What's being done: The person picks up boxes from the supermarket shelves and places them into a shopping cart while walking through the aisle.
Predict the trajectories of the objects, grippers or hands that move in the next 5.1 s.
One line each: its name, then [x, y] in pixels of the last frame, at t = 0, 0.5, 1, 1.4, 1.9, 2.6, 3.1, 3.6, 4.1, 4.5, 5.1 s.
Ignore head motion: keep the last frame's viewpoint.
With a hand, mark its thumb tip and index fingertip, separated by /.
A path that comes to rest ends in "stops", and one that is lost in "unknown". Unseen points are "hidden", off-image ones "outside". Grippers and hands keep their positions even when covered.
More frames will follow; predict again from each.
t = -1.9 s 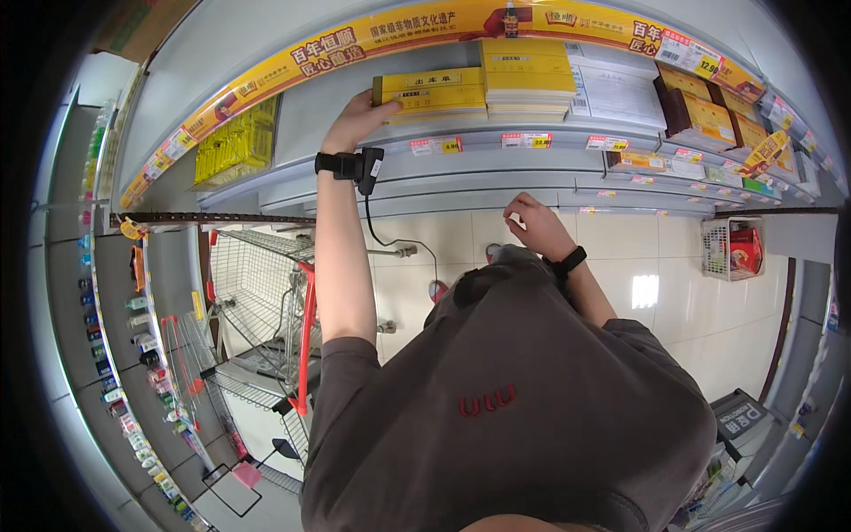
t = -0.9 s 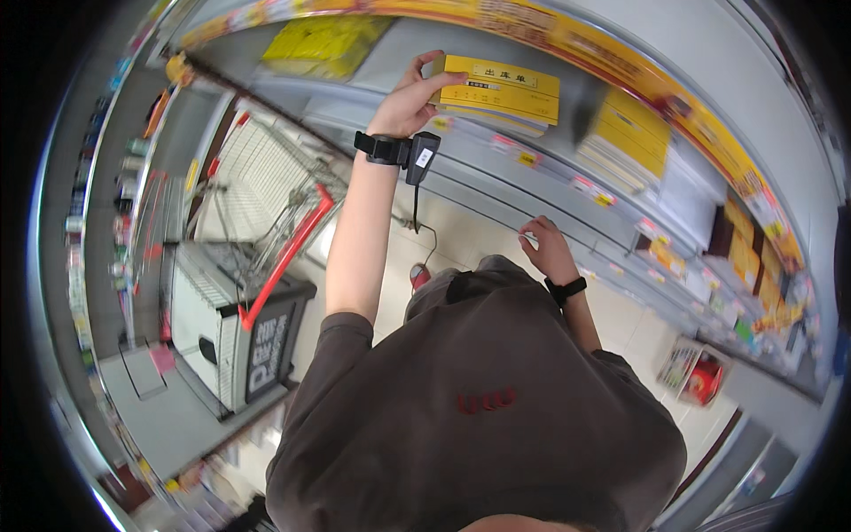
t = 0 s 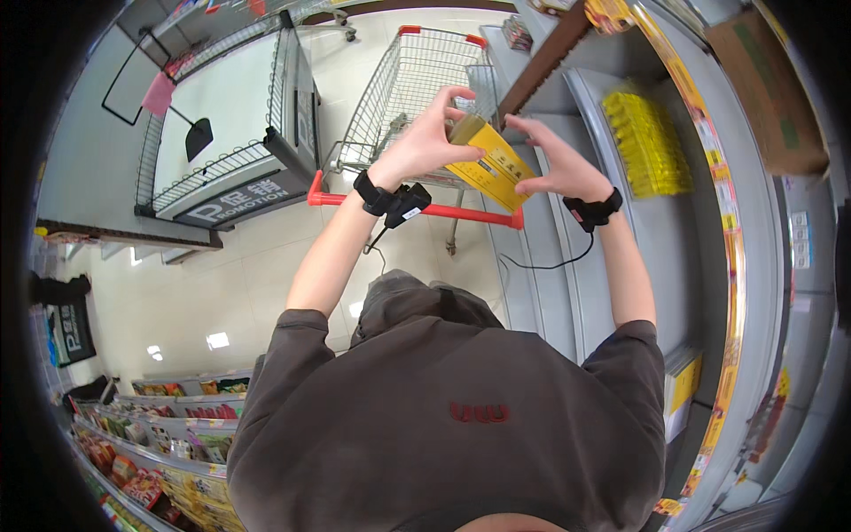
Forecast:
small yellow receipt pad pack: [492, 162] [421, 116] [425, 154] [414, 175] [453, 178] [443, 181] stops
large yellow receipt pad pack: [682, 382] [682, 382] [682, 382] [682, 382] [682, 382] [682, 382] [682, 382] [682, 382] [682, 382] [682, 382] [660, 392]
left hand: [478, 156]/[470, 99] [408, 116]/[398, 78] [337, 193]/[309, 175] [336, 210]/[305, 186] [327, 218]/[304, 190] [319, 217]/[302, 188] [315, 192]/[311, 179] [394, 217]/[403, 199] [574, 372]/[589, 354] [670, 355]/[649, 346] [680, 362]/[661, 358]
right hand: [521, 182]/[514, 122] [447, 136]/[437, 109] [433, 157]/[432, 145] [422, 177]/[421, 168] [459, 184]/[458, 172] [459, 177]/[456, 169] [439, 131]/[436, 123] [518, 352]/[525, 343] [558, 440]/[568, 440] [564, 452]/[573, 451] [536, 450]/[543, 450]

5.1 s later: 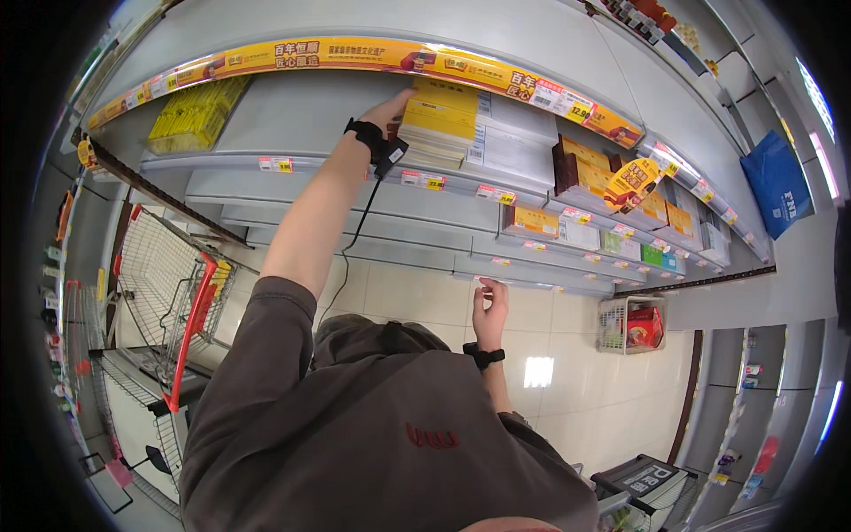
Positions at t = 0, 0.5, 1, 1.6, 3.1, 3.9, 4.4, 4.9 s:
large yellow receipt pad pack: [439, 120] [436, 121] [438, 116] [378, 116] [274, 278] [159, 328] [176, 248] [227, 272]
left hand: [417, 84]/[418, 107] [411, 88]/[406, 100] [416, 95]/[411, 107] [354, 96]/[350, 117] [256, 301]/[239, 294] [141, 341]/[150, 335] [163, 248]/[156, 249] [220, 267]/[215, 252]
right hand: [479, 292]/[483, 284] [472, 296]/[475, 287] [452, 287]/[455, 278] [424, 199]/[424, 190] [300, 262]/[291, 266] [199, 289]/[191, 283] [229, 321]/[228, 296] [269, 331]/[292, 313]

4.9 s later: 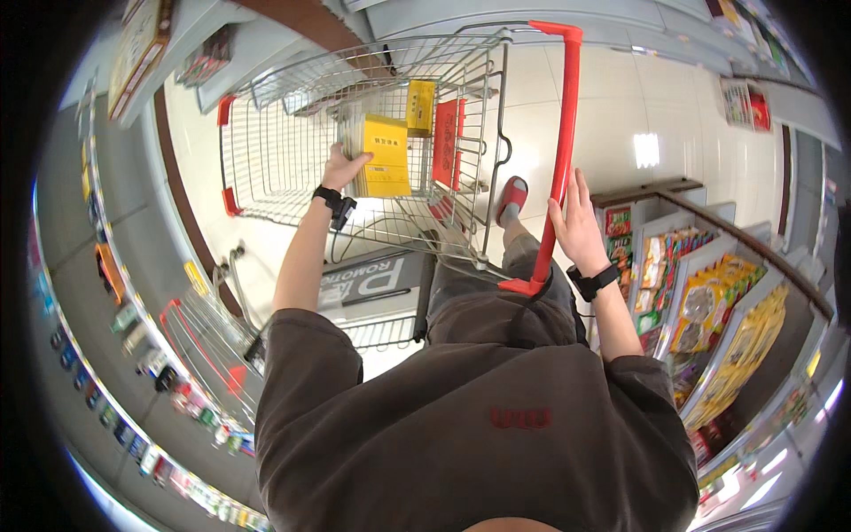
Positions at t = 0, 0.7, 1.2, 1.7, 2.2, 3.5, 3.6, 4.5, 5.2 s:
large yellow receipt pad pack: [379, 156] [391, 170] [396, 170] [394, 167] [403, 172] stops
left hand: [370, 157]/[340, 147] [383, 169]/[370, 149] [385, 173]/[374, 153] [390, 172]/[383, 160] [397, 177]/[392, 176] [468, 249]/[451, 227] [490, 259]/[475, 237] [757, 164]/[754, 146] unknown
right hand: [553, 204]/[576, 168] [556, 213]/[575, 179] [559, 212]/[577, 179] [556, 211]/[575, 179] [556, 210]/[576, 177] [593, 211]/[597, 184] [601, 212]/[604, 188] unknown

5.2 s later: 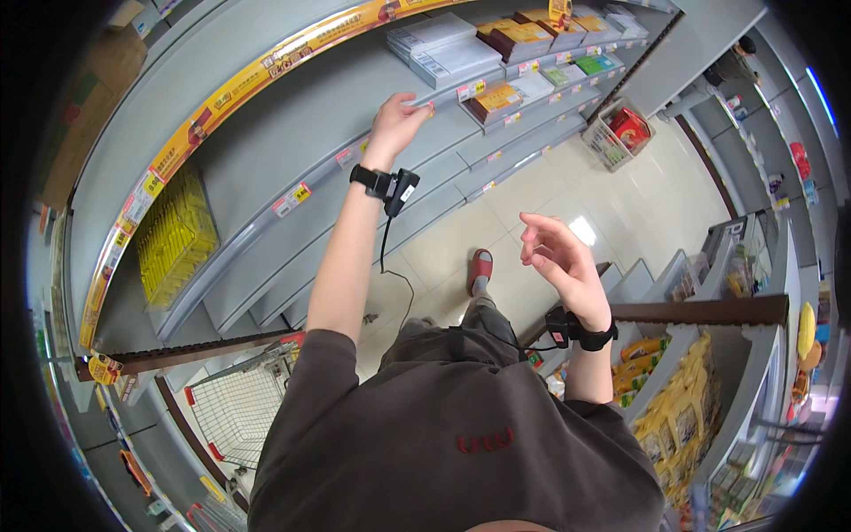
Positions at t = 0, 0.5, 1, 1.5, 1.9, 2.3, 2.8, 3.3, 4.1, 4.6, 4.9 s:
white voucher pad pack: [455, 61] [455, 61] [453, 62] [463, 54] [467, 31] [429, 39] [427, 41] [432, 45] [430, 45] [418, 53] [413, 54]
white voucher pad pack: [432, 35] [432, 35] [432, 35] [432, 35] [432, 35] [432, 35] [432, 35] [432, 35] [422, 60] [415, 75] [409, 77]
left hand: [429, 109]/[416, 100] [428, 79]/[407, 94] [424, 78]/[403, 96] [424, 58]/[416, 75] [412, 39]/[401, 46] [368, 42]/[365, 41] [370, 38]/[366, 39] [374, 43]/[369, 48] [367, 53]/[366, 66] [344, 63]/[339, 71] [333, 65]/[336, 72]
right hand: [537, 264]/[523, 221] [544, 157]/[532, 136] [519, 135]/[505, 123] [508, 137]/[493, 128] [519, 139]/[506, 129] [522, 135]/[507, 125] [504, 115]/[490, 106] [487, 98]/[474, 91] [461, 29]/[461, 34] [449, 37]/[442, 63] [443, 32]/[432, 52]

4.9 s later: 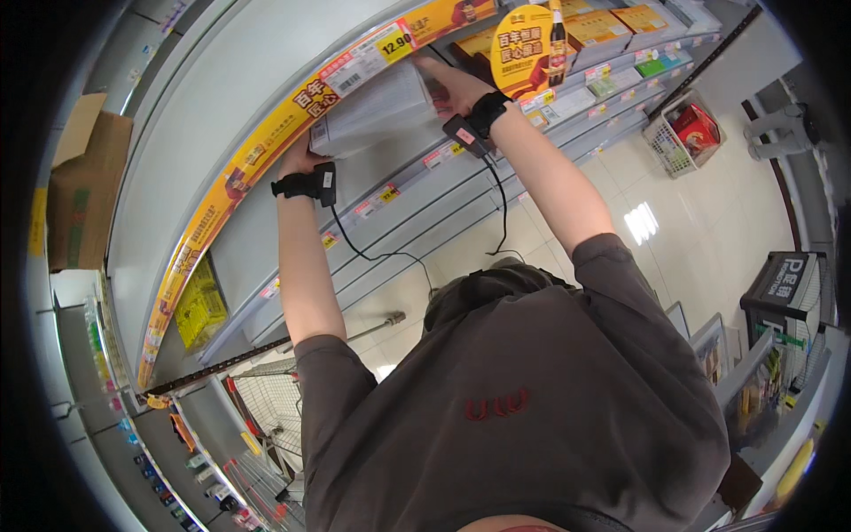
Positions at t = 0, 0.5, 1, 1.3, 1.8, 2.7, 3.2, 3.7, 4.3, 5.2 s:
white voucher pad pack: [372, 110] [379, 108] [382, 117] [353, 173] [316, 364] [283, 418] [286, 462] [280, 460] [274, 466] [295, 426]
white voucher pad pack: [379, 133] [391, 133] [407, 126] hidden hidden hidden [304, 451] [288, 465] [290, 468] hidden
left hand: [307, 114]/[317, 113] [304, 117]/[317, 112] [313, 131]/[321, 127] [285, 211]/[297, 200] [285, 395]/[273, 371] [292, 464]/[292, 448] [294, 498]/[295, 486] [285, 489]/[286, 476] [275, 488]/[275, 472] [281, 433]/[283, 423]
right hand: [417, 61]/[419, 80] [430, 112]/[409, 88] [399, 93]/[418, 89] [393, 121]/[387, 126] [328, 307]/[334, 269] [278, 357]/[286, 359] [342, 414]/[338, 413] [387, 428]/[380, 417] [375, 434]/[377, 421] [375, 436]/[378, 429]

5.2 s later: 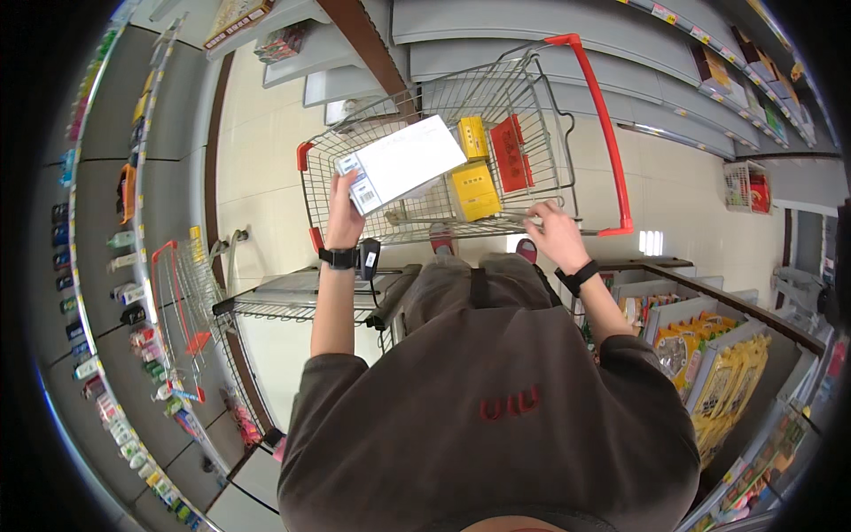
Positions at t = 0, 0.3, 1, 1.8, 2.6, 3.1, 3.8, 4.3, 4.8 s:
white voucher pad pack: [400, 162] [406, 147] [433, 163] [419, 181] [434, 158] [427, 161] stops
left hand: [353, 172]/[355, 164] [375, 150]/[367, 151] [408, 165]/[399, 166] [396, 185]/[386, 183] [410, 165]/[402, 160] [405, 168]/[401, 171] [372, 130]/[372, 121] [410, 237]/[409, 201] [690, 302]/[703, 284]
right hand: [530, 223]/[535, 215] [503, 243]/[514, 226] [500, 290]/[515, 280] [515, 310]/[527, 307] [513, 318]/[522, 316] [509, 322]/[517, 322] [544, 303]/[552, 299] [570, 333]/[575, 328] [637, 302]/[637, 297]

